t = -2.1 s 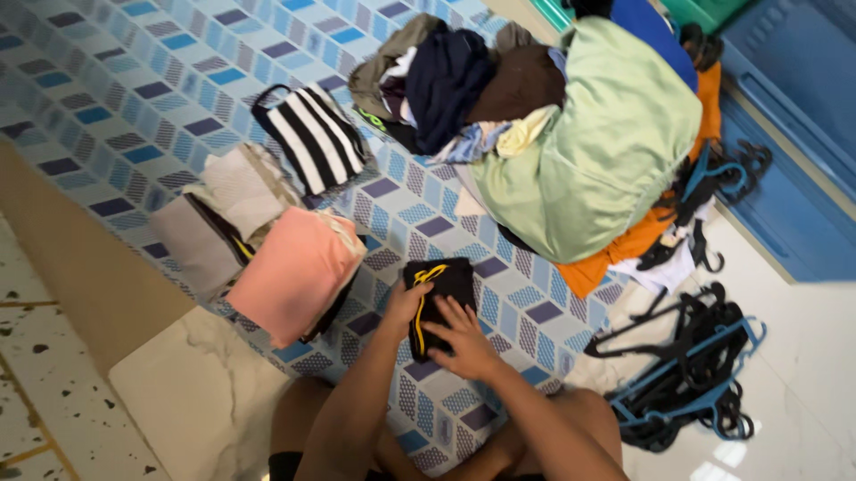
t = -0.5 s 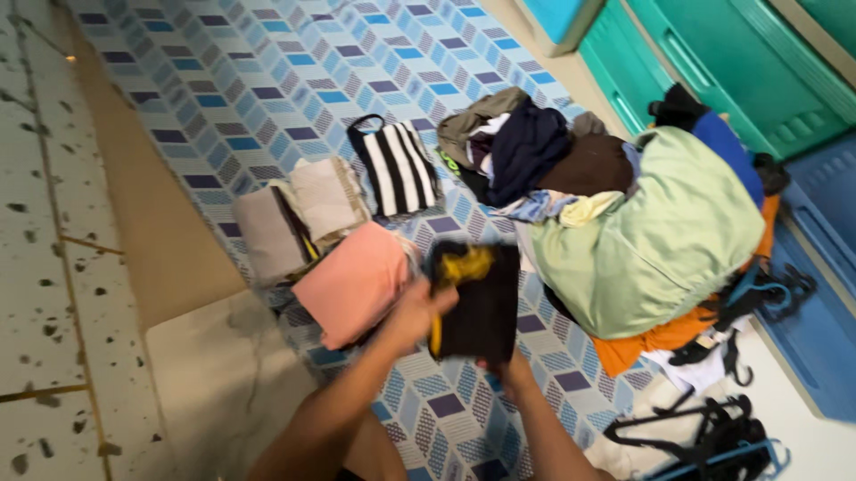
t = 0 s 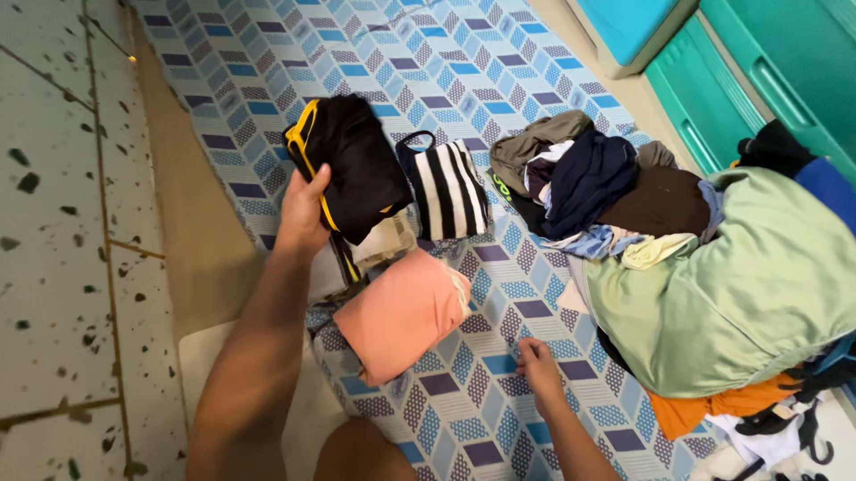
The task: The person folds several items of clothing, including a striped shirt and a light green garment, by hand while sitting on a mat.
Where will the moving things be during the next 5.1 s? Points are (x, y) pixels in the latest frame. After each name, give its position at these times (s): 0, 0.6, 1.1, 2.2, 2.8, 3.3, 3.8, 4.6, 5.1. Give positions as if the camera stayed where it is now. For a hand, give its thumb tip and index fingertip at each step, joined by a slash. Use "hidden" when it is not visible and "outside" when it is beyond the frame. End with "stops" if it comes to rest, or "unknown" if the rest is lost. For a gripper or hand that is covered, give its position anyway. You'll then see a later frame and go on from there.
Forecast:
black garment with yellow trim: (350, 166) (445, 178) (440, 184) (429, 211) stops
light green shorts: (729, 287) (729, 287) (729, 287) (729, 287) (707, 323) outside outside outside outside
left hand: (325, 167)/(324, 152) (429, 179)/(420, 174) (426, 173)/(413, 168) (497, 361)/(496, 343) (583, 411)/(585, 367) outside outside outside outside
right hand: (522, 342)/(520, 345) (521, 353)/(525, 344) (516, 356)/(520, 346) (692, 375)/(698, 374) (713, 367)/(717, 366) outside/(817, 453) outside outside outside

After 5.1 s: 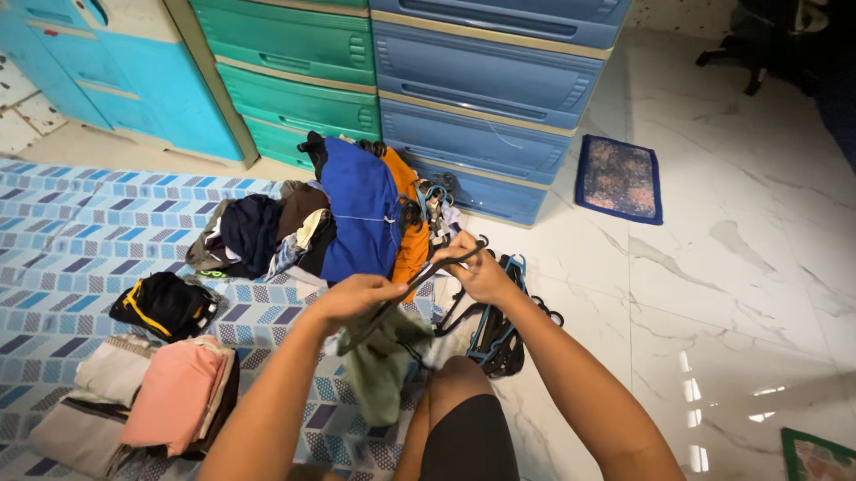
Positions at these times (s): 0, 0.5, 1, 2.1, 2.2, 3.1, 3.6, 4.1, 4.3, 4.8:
light green shorts: (379, 354) (401, 341) (412, 328) (329, 295) (335, 287) (351, 271) (293, 281) (314, 297) (293, 288) (275, 253)
black plastic hanger: (425, 274) (436, 248) (512, 291) hidden hidden hidden hidden hidden hidden hidden
left hand: (402, 284)/(403, 296) (413, 259)/(414, 280) (409, 275)/(403, 259) (263, 277)/(257, 268) (265, 271)/(263, 258) (232, 234)/(243, 226) (195, 224)/(217, 195) (296, 225)/(310, 210) (307, 213)/(320, 194) (207, 193)/(226, 152)
right hand: (441, 268)/(433, 262) (460, 269)/(449, 264) (505, 306)/(500, 308) (393, 258)/(390, 256) (403, 235)/(396, 238) (498, 187)/(487, 185) (374, 184)/(355, 190) (367, 238)/(354, 247) (320, 321)/(312, 321) (315, 259)/(308, 256)

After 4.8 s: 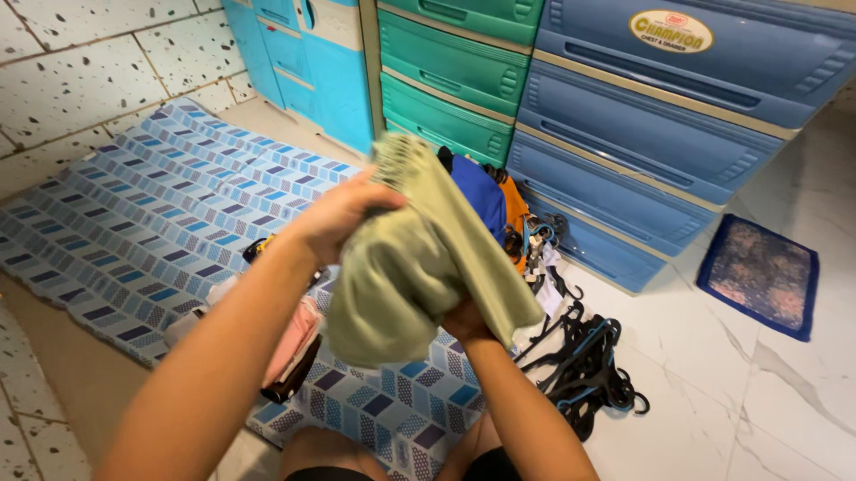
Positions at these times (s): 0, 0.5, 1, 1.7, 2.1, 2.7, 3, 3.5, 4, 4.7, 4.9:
light green shorts: (417, 261) (376, 295) (358, 306) (404, 282) (392, 320) (411, 304) (415, 271) (411, 317) (407, 335) (403, 340) (399, 336)
left hand: (404, 201)/(420, 169) (350, 178)/(361, 145) (310, 231)/(343, 194) (320, 256)/(339, 237) (348, 253)/(331, 187) (334, 305)/(335, 285) (342, 258)/(342, 250) (335, 368)/(342, 347) (355, 349)/(334, 347) (341, 358)/(340, 368) (337, 359)/(328, 363)
right hand: (436, 273)/(431, 268) (441, 335)/(439, 329) (394, 363)/(389, 358) (481, 296)/(476, 292) (481, 294)/(471, 280) (505, 271)/(503, 268) (494, 241)/(493, 236) (477, 375)/(465, 358) (459, 332)/(465, 309) (447, 321)/(444, 303) (457, 274)/(464, 270)

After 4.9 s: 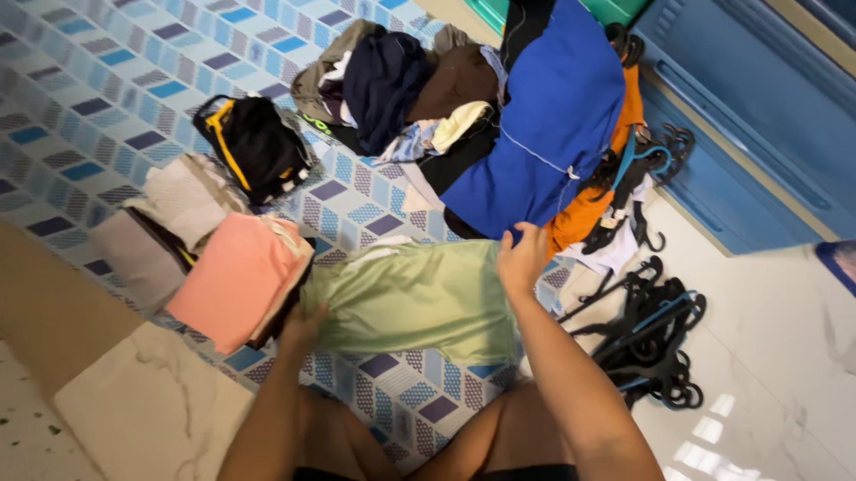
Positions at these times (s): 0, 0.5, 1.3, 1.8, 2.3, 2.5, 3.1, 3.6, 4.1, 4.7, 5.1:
light green shorts: (412, 299) (409, 294) (413, 297) (412, 297) (413, 290) (415, 292) (411, 276) (410, 279) (443, 277) stops
left hand: (329, 306)/(317, 302) (316, 291)/(312, 292) (325, 291)/(326, 290) (325, 292)/(328, 292) (325, 291)/(328, 286) (331, 296)/(332, 288) (328, 293)/(334, 284) (333, 296)/(320, 285) (418, 278)/(398, 261) (395, 290)/(373, 276) (421, 308)/(421, 280)
right hand: (508, 235)/(519, 230) (468, 365)/(461, 348) (504, 244)/(512, 243) (491, 253)/(501, 249) (464, 379)/(453, 343) (467, 359)/(455, 342) (485, 286)/(478, 277) (434, 318)/(437, 296) (476, 300)/(484, 286) (487, 297)/(505, 279) (484, 296)/(504, 276)

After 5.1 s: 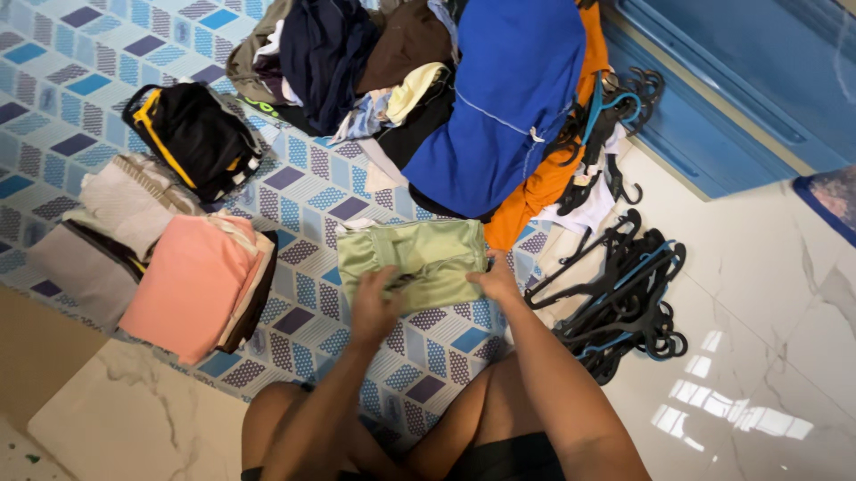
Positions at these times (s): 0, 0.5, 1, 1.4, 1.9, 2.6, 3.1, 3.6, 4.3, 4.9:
light green shorts: (415, 265) (410, 275) (413, 277) (404, 277) (408, 272) (440, 268) (439, 260) (409, 268) (403, 264) (311, 289)
left hand: (398, 296)/(395, 268) (326, 304)/(299, 302) (314, 277)/(323, 279) (316, 284)/(317, 269) (315, 290)/(319, 289) (372, 265)/(351, 256) (431, 297)/(418, 259) (399, 266)/(396, 248) (385, 267)/(356, 266) (334, 324)/(330, 308)
right hand: (467, 275)/(486, 252) (500, 274)/(514, 257) (502, 278)/(521, 258) (482, 277)/(488, 257) (403, 308)/(404, 277) (419, 275)/(420, 256) (490, 262)/(515, 246) (424, 292)/(431, 248) (401, 326)/(398, 287) (347, 290)/(334, 286)

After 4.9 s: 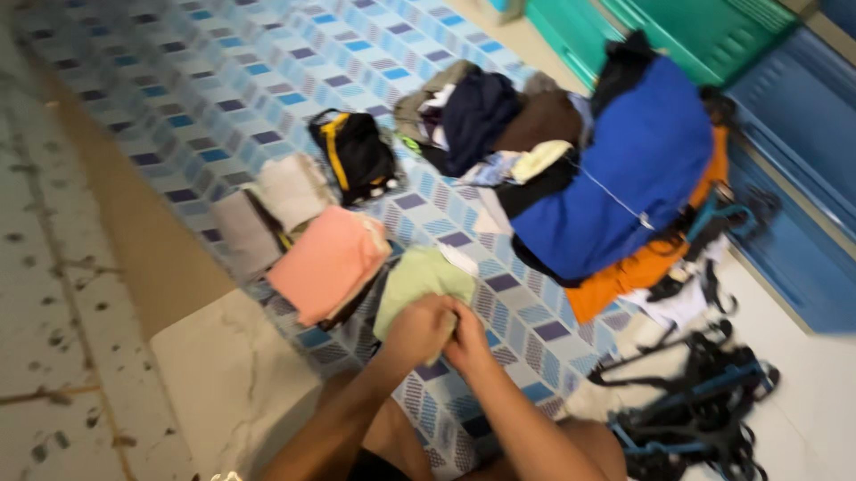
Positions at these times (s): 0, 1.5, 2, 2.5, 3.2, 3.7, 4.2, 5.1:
light green shorts: (423, 289) (316, 262) stops
blue shorts with white drawstring: (622, 174) (622, 174) (622, 174) (612, 187) (594, 299) outside (654, 461) outside
black plastic hanger: hidden hidden hidden hidden (628, 237) (688, 329) outside (752, 456)
left hand: (447, 315)/(447, 302) (350, 273)/(331, 234) (394, 241)/(382, 201) (518, 293)/(515, 253) (548, 285)/(541, 238) (596, 403)/(578, 375) (621, 386)/(570, 381) (684, 385)/(629, 382)
right hand: (450, 299)/(439, 294) (360, 273)/(357, 244) (550, 261)/(573, 241) (611, 244)/(613, 241) (632, 260)/(631, 249) (705, 371)/(688, 344) outside/(854, 341) (799, 456)/(788, 451)

